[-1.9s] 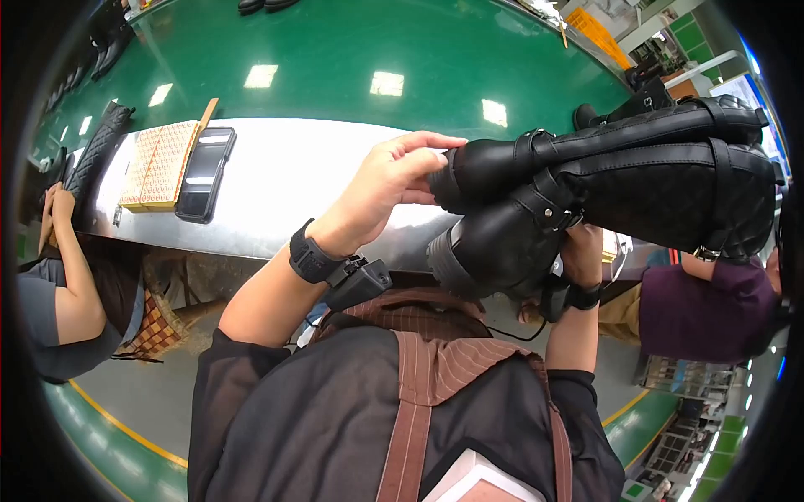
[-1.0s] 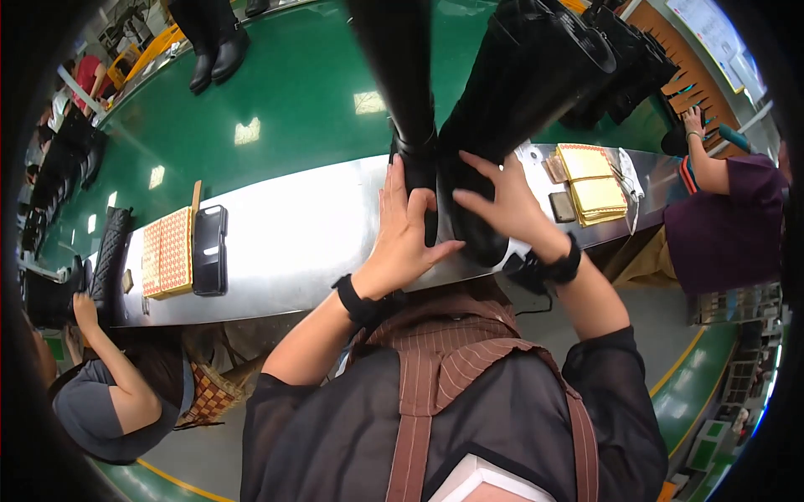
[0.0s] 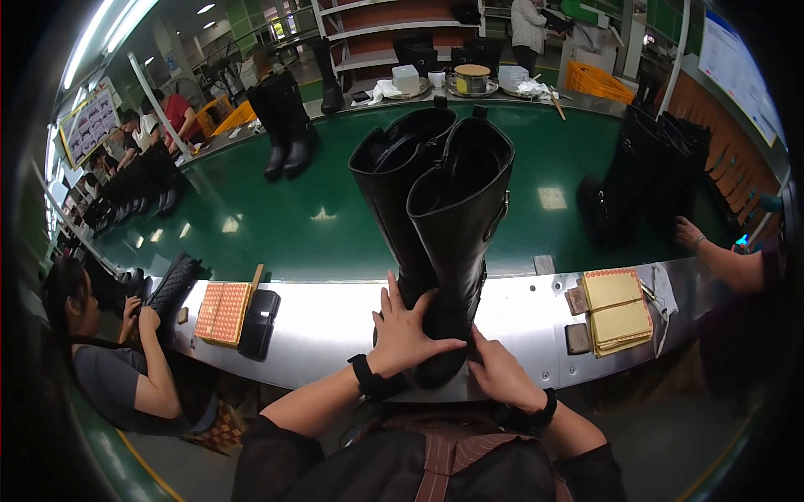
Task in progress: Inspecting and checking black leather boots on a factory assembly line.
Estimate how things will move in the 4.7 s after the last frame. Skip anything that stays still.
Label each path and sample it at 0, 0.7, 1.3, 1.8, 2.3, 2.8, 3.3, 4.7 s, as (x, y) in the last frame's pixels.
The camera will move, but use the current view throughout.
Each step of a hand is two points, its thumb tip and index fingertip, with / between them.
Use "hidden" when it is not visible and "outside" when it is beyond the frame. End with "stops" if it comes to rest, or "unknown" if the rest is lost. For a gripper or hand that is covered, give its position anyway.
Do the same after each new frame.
tall black leather boot: (396, 226) (369, 231) (365, 92) (367, 107) (349, 111) stops
tall black leather boot: (456, 245) (410, 227) (389, 98) (387, 108) (374, 108) stops
left hand: (461, 346)/(431, 292) (438, 284)/(402, 256) (404, 131)/(377, 116) (395, 161)/(368, 146) (396, 168)/(377, 143) (436, 279)/(427, 275) (414, 306)/(416, 307) (408, 305)/(413, 309)
right hand: (473, 366)/(477, 326) (507, 297)/(500, 293) (517, 313)/(511, 310) (508, 317)/(503, 315) (505, 316)/(501, 313) (504, 308)/(499, 303) (541, 271)/(547, 270) (660, 202)/(671, 174)

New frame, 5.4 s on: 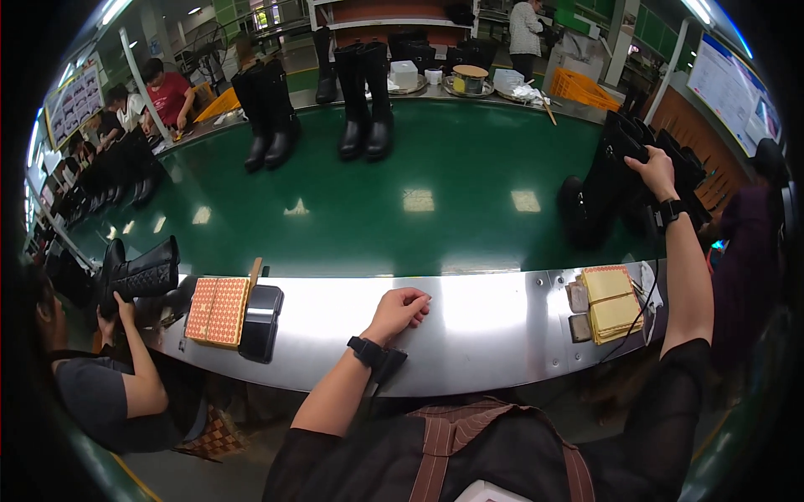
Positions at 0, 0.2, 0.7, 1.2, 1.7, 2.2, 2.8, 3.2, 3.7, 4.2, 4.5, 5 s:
quilted black buckled boot: (605, 188) (601, 189) (484, 217) (386, 211) (400, 248) (410, 221) (374, 311) (389, 227) (364, 222) (370, 222) (385, 223) (337, 244)
quilted black buckled boot: (638, 182) (641, 183) (564, 299) (602, 272) (593, 281) (594, 271) stops
left hand: (426, 298)/(429, 302) (452, 300)/(446, 283) (480, 297)/(456, 236) (408, 271)/(409, 253) (422, 338)/(298, 216) (411, 342)/(419, 292) (386, 459)/(398, 429) (403, 324)/(361, 269) (402, 321)/(396, 290) (400, 314)/(394, 292) (402, 315)/(392, 289) (375, 327)/(364, 308)
right hand: (627, 160)/(638, 153) (639, 139)/(651, 135) (568, 295)/(577, 221) (654, 228)/(654, 202) (653, 289)/(658, 260) (468, 279)/(458, 249) (424, 366)/(418, 257) (455, 278)/(442, 283) (414, 306)/(420, 307) (421, 288)/(423, 306) (458, 245)/(452, 277) (625, 323)/(659, 276)

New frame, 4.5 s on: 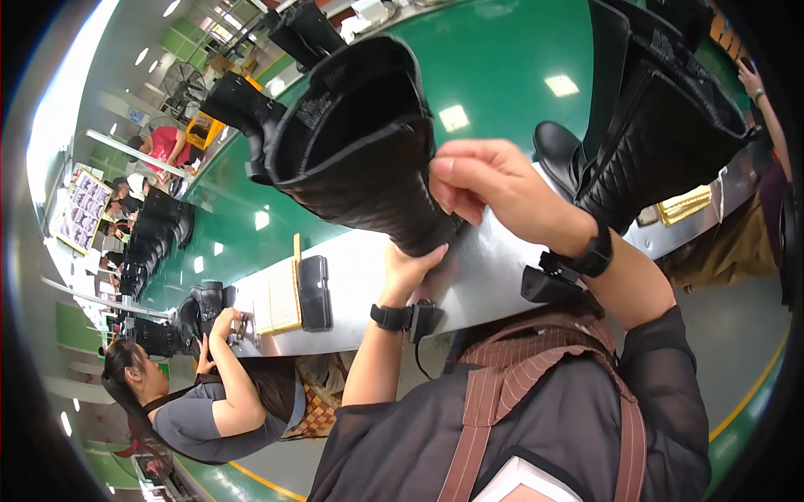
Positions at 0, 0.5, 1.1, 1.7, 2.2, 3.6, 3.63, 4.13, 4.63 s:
quilted black buckled boot: (377, 163) (353, 200) (342, 221) stops
left hand: (445, 248)/(428, 223) (421, 268)/(404, 253) (567, 205)/(530, 145) (557, 170)/(555, 159) (555, 159)/(555, 156) (567, 230)/(561, 226) (567, 229)/(561, 228) (565, 227)/(567, 252) (581, 190)/(565, 215)
right hand: (438, 162)/(448, 202) (692, 223)/(726, 144) (690, 265)/(677, 255) (733, 221)/(758, 181) (703, 233)/(705, 224) (603, 237)/(615, 198) (601, 238)/(612, 200) (585, 242)/(586, 212) (583, 243)/(588, 208)

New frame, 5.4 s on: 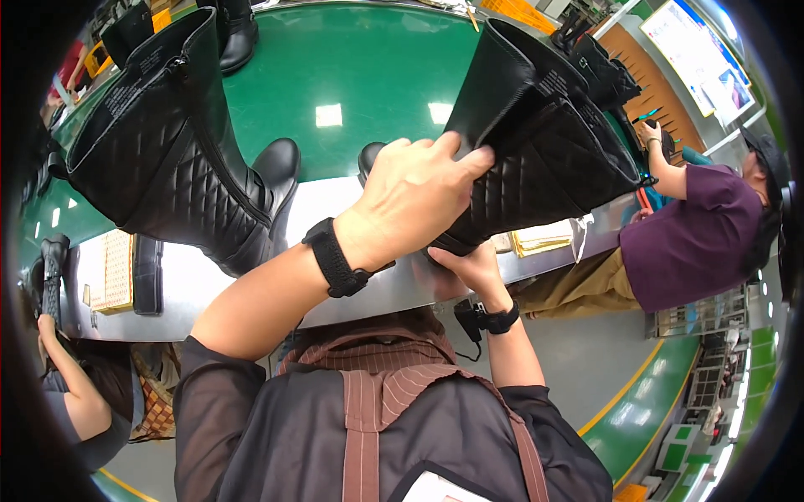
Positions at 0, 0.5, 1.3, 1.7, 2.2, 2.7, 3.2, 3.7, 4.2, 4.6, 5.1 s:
quilted black buckled boot: (182, 169) (182, 169) (182, 169) (182, 169) (182, 169) (196, 160) (240, 177) (213, 196) (308, 86) (267, 143) (488, 213)
quilted black buckled boot: (528, 163) (511, 164) (515, 161) (520, 165) (499, 165) (482, 164) (498, 186) (501, 192) (252, 199) (389, 149) (409, 130)
left hand: (463, 185)/(469, 167) (419, 192)/(408, 179) (466, 190)/(457, 225) (507, 130)/(457, 170) (318, 290)/(289, 300) (264, 240)/(259, 212) (283, 210)/(327, 185) (298, 249)/(317, 228) (323, 233)/(318, 208) (340, 267)/(329, 219) (306, 183)/(340, 173)
right hand: (433, 251)/(439, 222) (433, 250)/(439, 228) (434, 251)/(443, 222) (434, 252)/(442, 226) (437, 257)/(441, 219) (417, 230)/(419, 206) (476, 218)/(437, 187) (436, 242)/(419, 215) (396, 215)/(414, 159) (420, 182)/(380, 180) (438, 209)/(408, 198)

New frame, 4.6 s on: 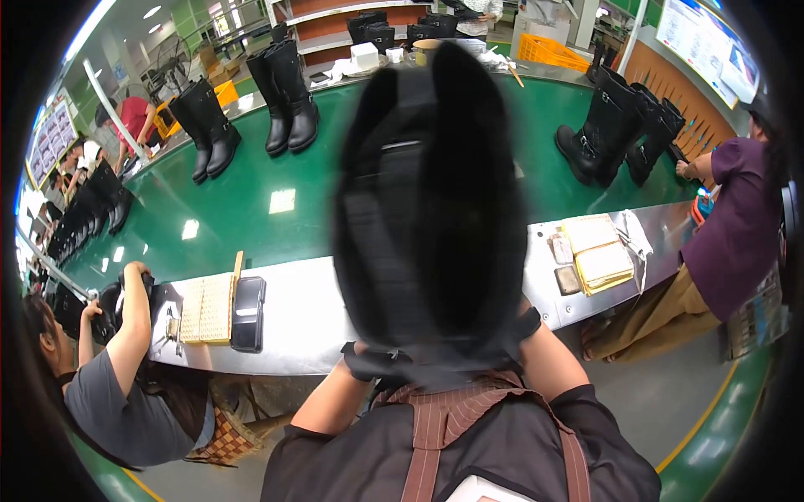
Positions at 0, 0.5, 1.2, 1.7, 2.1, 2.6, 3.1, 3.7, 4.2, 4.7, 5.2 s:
quilted black buckled boot: (377, 213) (546, 256) (373, 153) (387, 156) (392, 179) (389, 174) (376, 157) (355, 89) (308, 105) (305, 104) (321, 133)
quilted black buckled boot: (465, 213) (475, 193) (481, 146) (486, 154) (487, 179) (485, 172) (490, 162) (480, 233) (479, 224) stops
left hand: (431, 314)/(421, 275) (402, 244)/(428, 236) (352, 254)/(384, 236) (363, 263)/(394, 247) (360, 259)/(394, 243) (359, 257)/(388, 239) (364, 276)/(382, 253) (361, 276)/(390, 272) (367, 293)/(401, 287) (382, 294)/(416, 298) (380, 289)/(416, 289)
right hand: (493, 239)/(461, 240) (511, 261)/(485, 254) (528, 253)/(503, 240) (529, 255)/(503, 248) (537, 249)/(508, 241) (534, 247)/(506, 239) (520, 269)/(501, 257) (467, 292)/(483, 252) (630, 265)/(632, 263) (630, 265)/(631, 268) (638, 254)/(638, 257)

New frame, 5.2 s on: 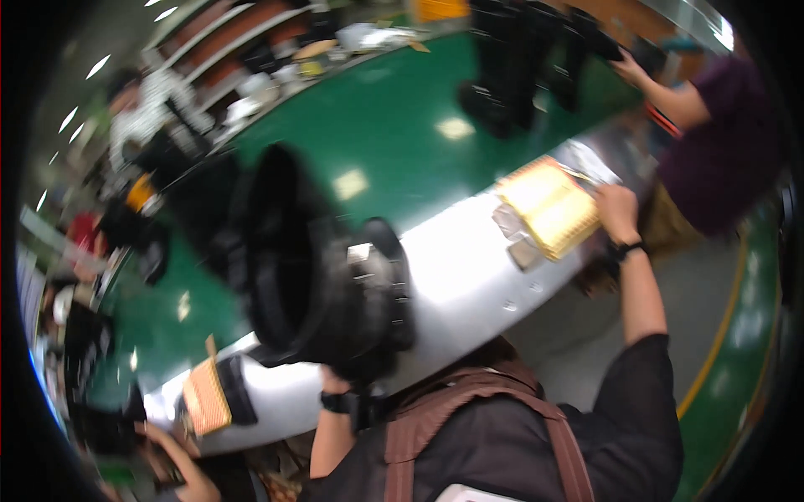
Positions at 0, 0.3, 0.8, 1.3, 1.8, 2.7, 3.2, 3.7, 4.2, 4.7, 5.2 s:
quilted black buckled boot: (207, 220) (283, 278) (278, 305) (279, 312) (271, 294) (218, 387) (192, 206) (211, 146) (214, 153) stops
quilted black buckled boot: (327, 282) (327, 282) (327, 282) (327, 282) (327, 282) (259, 274) (233, 196) (237, 140) stops
small round red sticker: hidden (557, 106) (162, 235) (178, 234) (289, 113) (200, 259) hidden hidden hidden hidden hidden
left hand: (334, 327)/(368, 314) (319, 323)/(351, 303) (305, 333)/(339, 308) (305, 335)/(340, 311) (306, 322)/(336, 303) (370, 347)/(318, 317) (250, 209)/(246, 214) (248, 155)/(237, 164) (331, 215)/(328, 221) (349, 282)/(356, 281) (345, 278)/(354, 277)
right hand: (599, 192)/(601, 194) (571, 117)/(574, 108) (215, 222)/(155, 259) (234, 255)/(174, 249) (365, 346)/(341, 204) (376, 363)/(361, 305) (428, 251)/(424, 244) (434, 268)/(433, 263) (425, 266)/(423, 263) (478, 272)/(471, 248) (539, 49)/(538, 14)

